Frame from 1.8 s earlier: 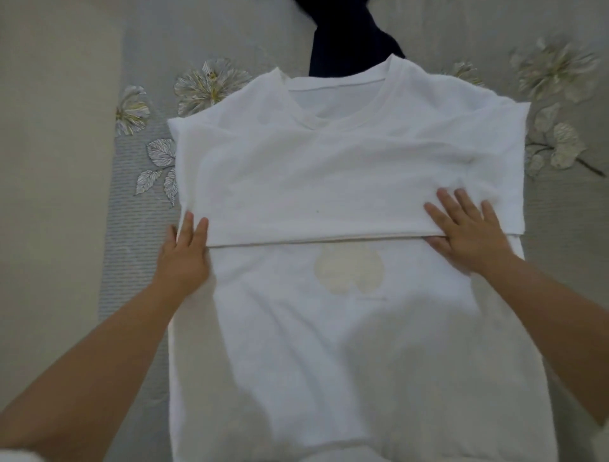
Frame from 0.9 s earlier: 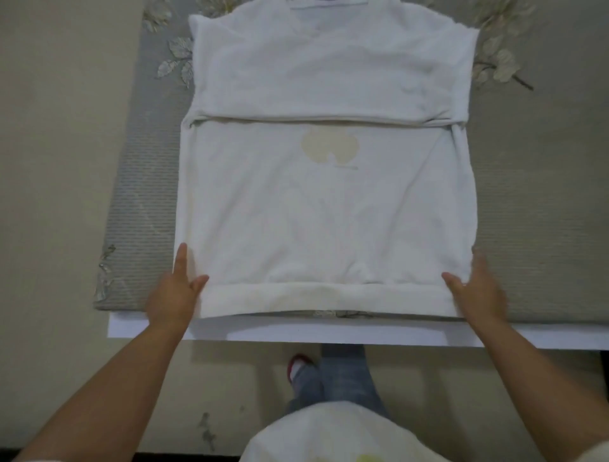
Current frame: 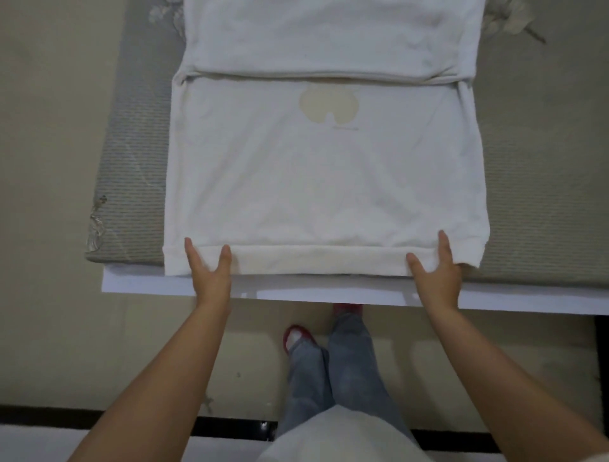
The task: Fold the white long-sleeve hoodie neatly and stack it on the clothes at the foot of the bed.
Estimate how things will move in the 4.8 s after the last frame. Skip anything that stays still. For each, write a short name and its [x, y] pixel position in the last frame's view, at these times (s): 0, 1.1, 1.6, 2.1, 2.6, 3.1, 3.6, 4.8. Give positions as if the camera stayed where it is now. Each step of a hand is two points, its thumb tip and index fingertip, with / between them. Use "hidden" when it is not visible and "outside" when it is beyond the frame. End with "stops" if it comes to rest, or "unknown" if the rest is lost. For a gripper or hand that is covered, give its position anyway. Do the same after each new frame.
white long-sleeve sweatshirt: [328, 114] [326, 181] [339, 110] [340, 79] [334, 84] [331, 99] [333, 77] [377, 162]
left hand: [228, 245]/[187, 235] [202, 311]/[146, 314] [190, 88]/[116, 91] outside outside [255, 4]/outside [219, 89]/[195, 73] [480, 117]/[494, 92]
right hand: [411, 251]/[441, 230] [442, 318]/[488, 312] [508, 78]/[571, 82] outside outside [435, 14]/[450, 11] [472, 82]/[491, 100] [515, 189]/[556, 182]

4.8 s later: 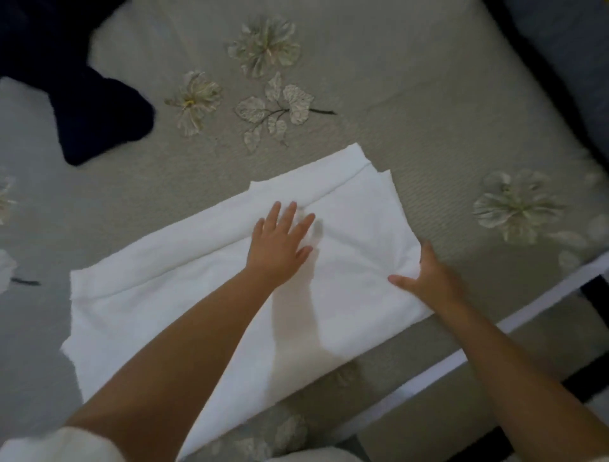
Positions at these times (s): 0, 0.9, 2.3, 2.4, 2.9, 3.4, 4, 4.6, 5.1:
white long-sleeve sweatshirt: [257, 300] [275, 304] [247, 332] [250, 335] [237, 355] [334, 352] [607, 220] outside [591, 53]
left hand: [310, 241]/[310, 206] [394, 227]/[396, 193] [163, 329]/[146, 268] [174, 325]/[161, 262] [166, 361]/[177, 303] [307, 370]/[298, 293] outside outside outside
right hand: [386, 279]/[420, 240] [414, 274]/[430, 243] [221, 434]/[292, 419] [229, 418]/[299, 407] [216, 431]/[252, 414] [406, 425]/[478, 383] outside outside outside

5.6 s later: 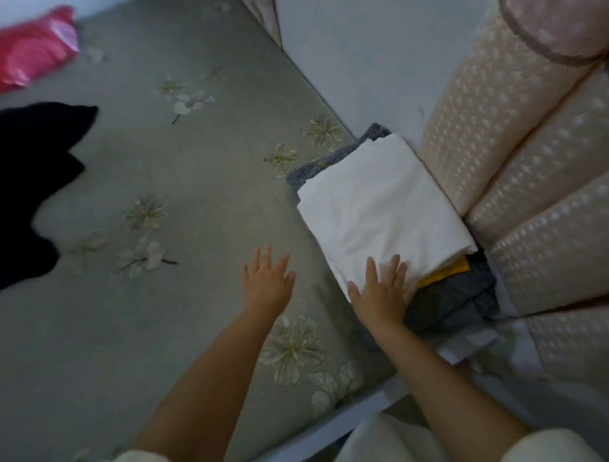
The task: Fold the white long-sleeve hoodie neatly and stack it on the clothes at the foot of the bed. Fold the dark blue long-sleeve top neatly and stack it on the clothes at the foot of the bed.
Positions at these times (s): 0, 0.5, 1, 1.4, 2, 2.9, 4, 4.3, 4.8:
dark blue long-sleeve top: [21, 250] [21, 250] [21, 250] [21, 250] [21, 250] [21, 250] [21, 250] [21, 250] [6, 250]
left hand: [292, 268]/[284, 246] outside unknown
right hand: [349, 279]/[369, 254] outside outside unknown

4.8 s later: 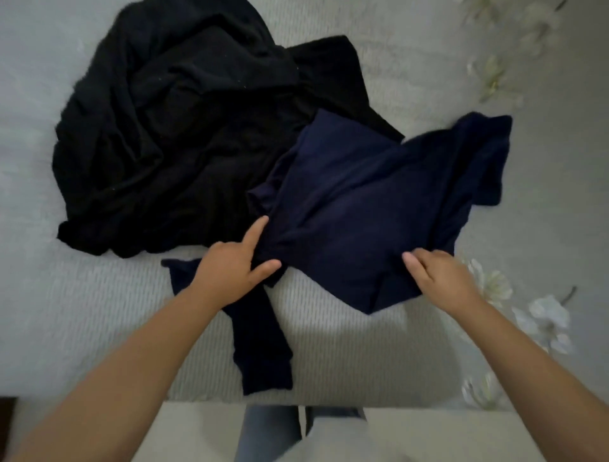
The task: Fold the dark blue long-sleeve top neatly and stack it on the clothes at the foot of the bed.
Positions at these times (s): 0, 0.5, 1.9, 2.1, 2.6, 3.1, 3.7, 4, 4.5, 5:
dark blue long-sleeve top: [366, 224] [363, 233] [365, 253] [370, 255] [380, 252] [557, 71] hidden hidden hidden hidden
left hand: [280, 266]/[265, 209] [250, 255]/[229, 221] [321, 303]/[263, 290] [305, 274]/[253, 278] [316, 259]/[263, 228] unknown
right hand: [397, 251]/[408, 276] [291, 242]/[296, 226] [323, 194]/[314, 160] [291, 213]/[266, 182] [342, 197]/[324, 144] unknown

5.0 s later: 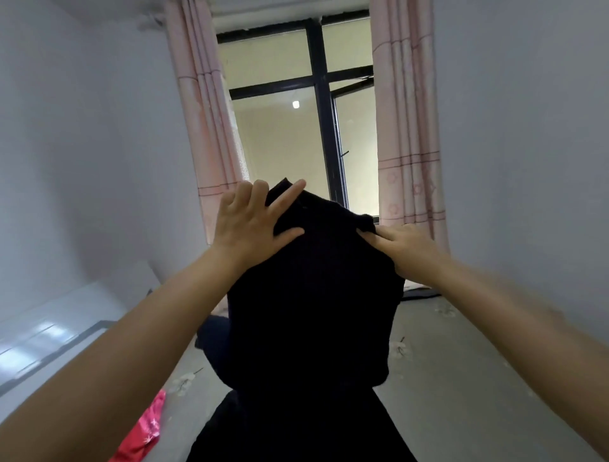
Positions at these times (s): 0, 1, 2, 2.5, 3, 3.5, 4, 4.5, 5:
dark blue long-sleeve top: [309, 305] outside [439, 378] [424, 400] [428, 420] [443, 445] [445, 415] [449, 419] [458, 410]
left hand: [302, 221]/[291, 174] [338, 356]/[323, 301] [407, 339]/[398, 327] [395, 362]/[390, 348] [423, 388]/[413, 382] [427, 395]/[418, 386] [464, 390]/[456, 380] [476, 382]/[467, 380] [472, 375]/[466, 367]
right hand: [389, 257]/[356, 221] [436, 338]/[437, 299] [448, 348]/[448, 336] [427, 365]/[429, 354] [436, 380]/[437, 374] [477, 412]/[488, 419] [497, 374]/[511, 379] [506, 383]/[518, 382] [526, 385]/[530, 379]

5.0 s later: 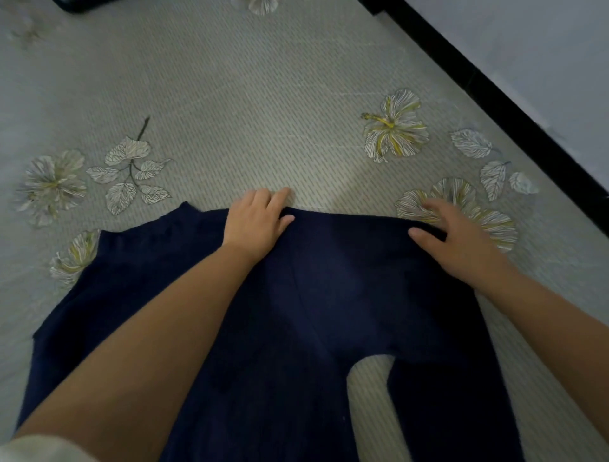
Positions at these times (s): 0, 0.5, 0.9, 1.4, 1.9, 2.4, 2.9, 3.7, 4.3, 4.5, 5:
dark blue long-sleeve top: [233, 371] [225, 377] [208, 372] [194, 395] [209, 381] [209, 399] [213, 450] [228, 420] [199, 418] [224, 411] [224, 411]
left hand: [290, 209]/[281, 182] [307, 243]/[294, 219] [351, 303]/[334, 262] [359, 352]/[331, 294] [352, 341]/[326, 301] [349, 352]/[323, 305] outside/[16, 431] [48, 437]/[12, 398] outside [8, 418]/[19, 387] [83, 376]/[91, 342]
right hand: [409, 226]/[418, 196] [465, 234]/[475, 218] [558, 258]/[606, 234] outside [578, 301]/[600, 287] [528, 280]/outside [162, 381]/[102, 342] [106, 340]/[147, 282] [50, 393]/[41, 365] [148, 387]/[156, 360] [272, 352]/[294, 321]

